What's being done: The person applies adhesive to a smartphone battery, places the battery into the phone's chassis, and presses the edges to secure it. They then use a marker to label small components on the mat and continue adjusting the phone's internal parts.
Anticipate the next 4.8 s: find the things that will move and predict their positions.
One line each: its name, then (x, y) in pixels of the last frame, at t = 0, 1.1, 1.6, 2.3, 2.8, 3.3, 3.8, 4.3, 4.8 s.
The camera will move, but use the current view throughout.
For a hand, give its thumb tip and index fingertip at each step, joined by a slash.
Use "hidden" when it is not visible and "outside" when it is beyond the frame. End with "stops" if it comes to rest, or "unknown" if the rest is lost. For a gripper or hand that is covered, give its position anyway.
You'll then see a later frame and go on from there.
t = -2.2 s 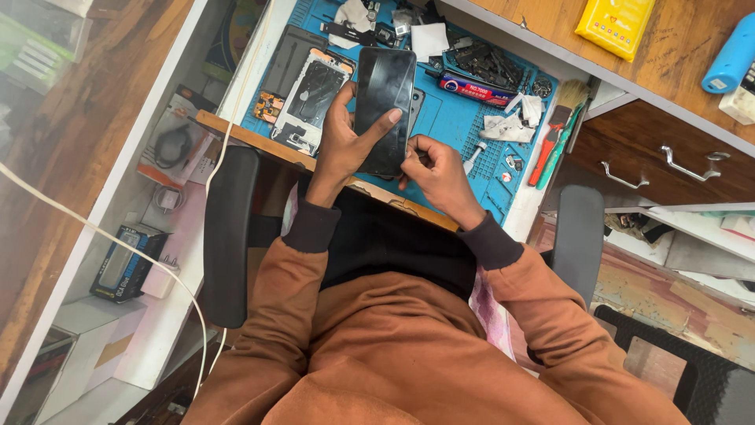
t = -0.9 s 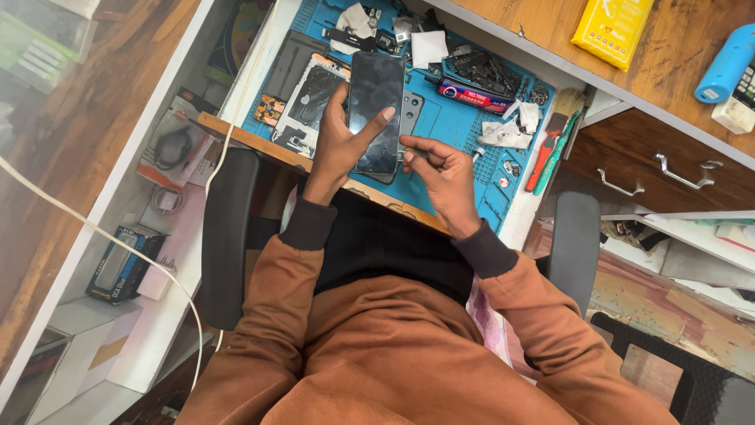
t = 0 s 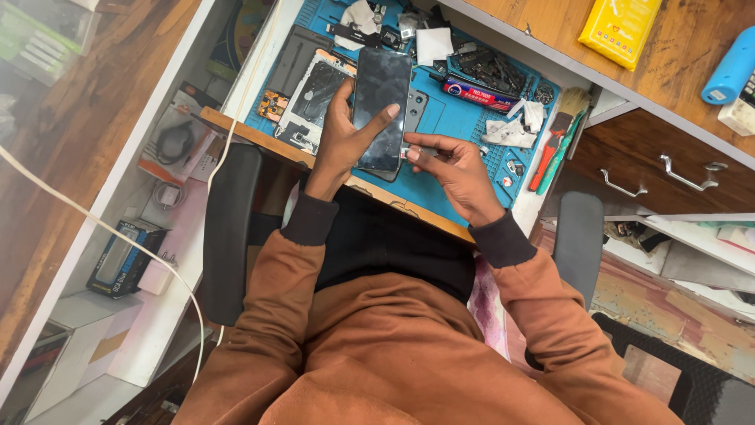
smartphone with light green frame: (381, 110) (351, 84) (356, 87) (356, 95) (369, 92) (387, 94) (389, 102) (390, 107) (390, 111)
small SIM card tray: (406, 152) (405, 122) (405, 122) (405, 122) (405, 122) hidden hidden hidden hidden
thin dark razor blade: hidden hidden (416, 131) (393, 143) (406, 140) (419, 128) (420, 137) (428, 116) (430, 117)
left hand: (399, 110)/(384, 82) (354, 84)/(349, 66) (374, 96)/(344, 67) (383, 111)/(362, 68) (404, 108)/(371, 75) (420, 111)/(385, 74) (408, 108)/(388, 71) stops
right hand: (414, 155)/(406, 138) (428, 113)/(425, 107) (422, 137)/(424, 107) (399, 149)/(394, 140) (405, 145)/(406, 146) (418, 137)/(421, 131) (419, 144)/(425, 145) (429, 122)/(434, 115) (430, 125)/(435, 116)

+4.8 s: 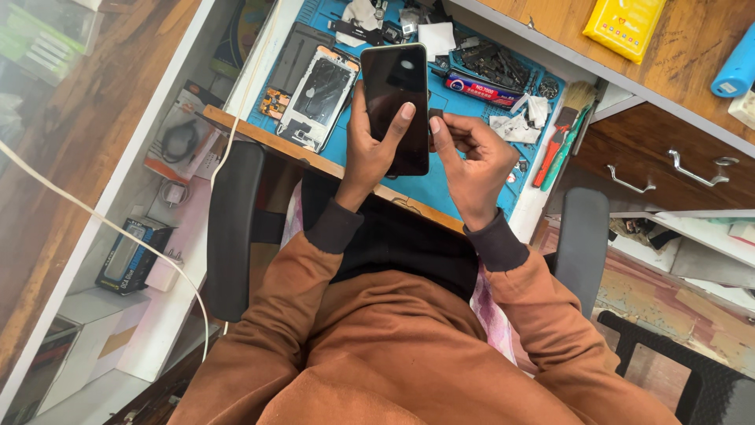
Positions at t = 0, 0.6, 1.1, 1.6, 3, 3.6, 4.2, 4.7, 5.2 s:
smartphone with light green frame: (395, 109) (404, 113) (411, 116) (403, 125) (407, 131) (409, 135) (404, 132) (403, 134) (410, 131)
thin dark razor blade: (435, 114) (439, 116) (444, 117) (441, 138) hidden hidden (457, 130) (448, 125) hidden
left hand: (411, 108)/(393, 75) (422, 116)/(401, 89) (426, 122)/(411, 87) (411, 111)/(406, 97) (431, 119)/(419, 107) (432, 129)/(420, 107) (427, 132)/(414, 113) (426, 133)/(416, 113) (436, 143)/(416, 115)
right hand: (435, 123)/(440, 114) (435, 124)/(443, 130) (445, 120)/(446, 122) (440, 135)/(450, 138) (439, 129)/(450, 134) (444, 134)/(457, 140) (456, 132)/(460, 111) (452, 129)/(456, 114) (455, 143)/(459, 129)

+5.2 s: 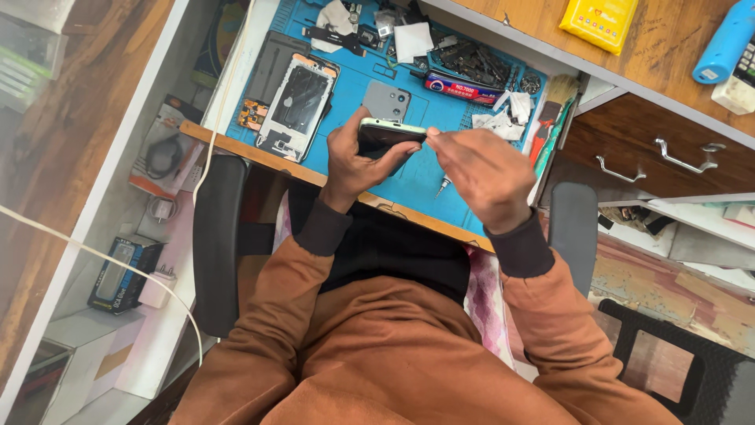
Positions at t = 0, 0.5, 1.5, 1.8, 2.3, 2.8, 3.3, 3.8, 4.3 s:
smartphone with light green frame: (390, 135) (397, 134) (402, 126) (401, 125) (402, 126) (411, 124) (399, 129) (401, 132) (410, 139)
thin dark razor blade: hidden hidden (447, 134) (462, 125) (452, 138) hidden hidden hidden hidden
left hand: (418, 146)/(395, 119) (420, 149)/(389, 135) (424, 146)/(397, 101) (424, 149)/(397, 103) (424, 147)/(401, 101) (424, 146)/(401, 109) (418, 155)/(402, 106) (421, 159)/(399, 109) (425, 162)/(395, 130)
right hand: (434, 146)/(436, 132) (441, 142)/(440, 132) (452, 140)/(453, 125) (467, 130)/(466, 109) (443, 145)/(445, 135) (442, 138)/(441, 130) (438, 145)/(441, 137) (437, 144)/(444, 132) (437, 146)/(444, 141)

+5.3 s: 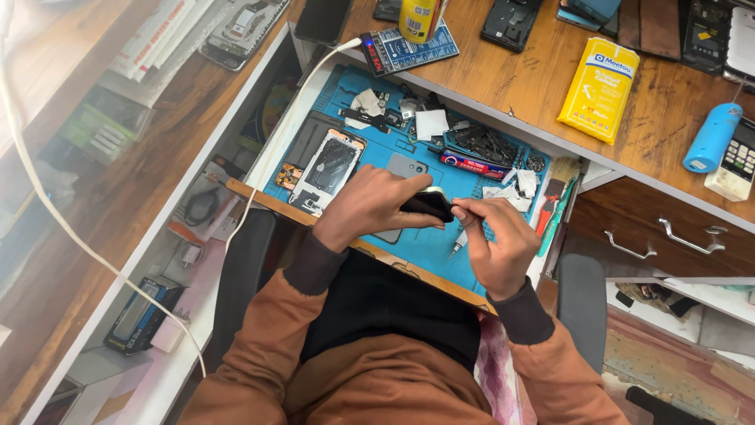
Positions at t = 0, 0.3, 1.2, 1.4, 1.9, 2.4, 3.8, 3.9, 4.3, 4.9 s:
smartphone with light green frame: (427, 204) (421, 202) (431, 202) (439, 206) (366, 181) (350, 177) (352, 188) (354, 187) (364, 188) (401, 186)
thin dark razor blade: (452, 205) (465, 209) (496, 217) (514, 207) (638, 193) hidden hidden hidden (452, 203) (449, 181)
left hand: (435, 228)/(418, 191) (432, 224)/(415, 186) (449, 232)/(431, 171) (448, 240)/(448, 169) (370, 177)/(380, 147) (335, 153)/(367, 151) (349, 166)/(371, 163) (351, 167)/(372, 162) (374, 182)/(376, 157) (424, 208)/(400, 157)
right hand: (456, 205)/(461, 200) (482, 191)/(469, 195) (457, 206)/(492, 214) (473, 206)/(503, 212) (633, 180)/(617, 180) (637, 115)/(625, 120) unknown

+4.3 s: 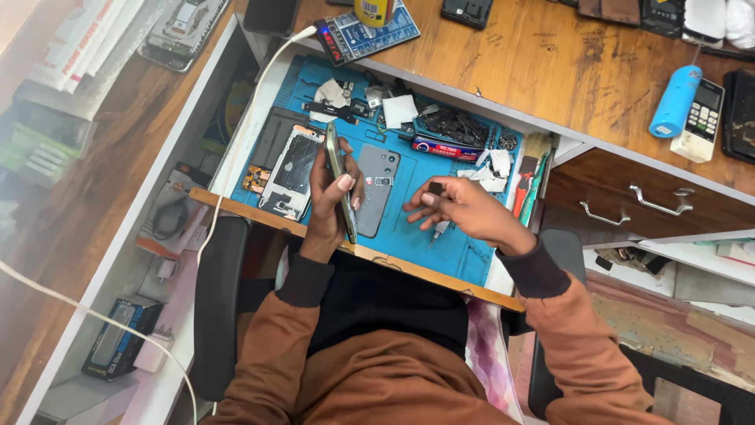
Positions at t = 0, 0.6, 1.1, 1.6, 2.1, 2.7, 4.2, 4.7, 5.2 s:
smartphone with light green frame: (341, 183) (379, 177) (395, 188) (398, 193) (399, 194) (408, 197) (421, 218) (414, 223) (388, 189)
thin dark razor blade: (435, 189) (428, 168) (426, 171) (421, 176) (422, 182) (428, 176) (485, 184) (471, 190) (503, 165)
left hand: (350, 176)/(350, 149) (406, 198)/(375, 147) (417, 208)/(394, 157) (420, 212)/(398, 165) (421, 210)/(395, 167) (423, 210)/(398, 176) (425, 240)/(438, 181) (411, 249)/(432, 189) (399, 213)/(393, 154)
right hand: (425, 193)/(414, 198) (441, 176)/(426, 161) (434, 180)/(437, 166) (430, 184)/(439, 175) (424, 191)/(429, 192) (434, 185)/(438, 177) (454, 207)/(478, 198) (443, 215)/(467, 207) (485, 167)/(485, 176)

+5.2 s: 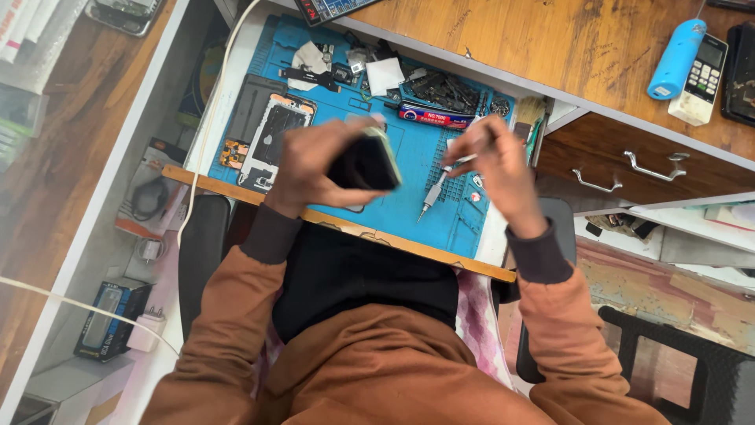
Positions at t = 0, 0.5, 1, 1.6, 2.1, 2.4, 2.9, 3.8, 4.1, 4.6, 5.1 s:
smartphone with light green frame: (366, 163) (303, 135) (294, 145) (313, 153) (328, 158) (330, 155) (314, 158) (311, 138) (308, 140) (301, 142) (301, 141)
thin dark razor blade: (488, 135) (398, 190) (403, 183) stops
black tweezers: hidden hidden hidden hidden hidden hidden hidden hidden (501, 123) (462, 145) (456, 148)
left hand: (379, 189)/(368, 125) (286, 134)/(293, 73) (250, 129)/(302, 95) (279, 125)/(329, 113) (315, 131)/(343, 117) (314, 130)/(344, 116) (286, 130)/(324, 115) (265, 108)/(319, 102) (261, 110)/(318, 104) (251, 118)/(309, 106) (253, 117)/(309, 107)
right hand: (469, 137)/(469, 147) (391, 196)/(393, 180) (651, 124)/(656, 125) (506, 220)/(509, 215) (490, 230)/(483, 217) (501, 247)/(492, 234) outside unknown

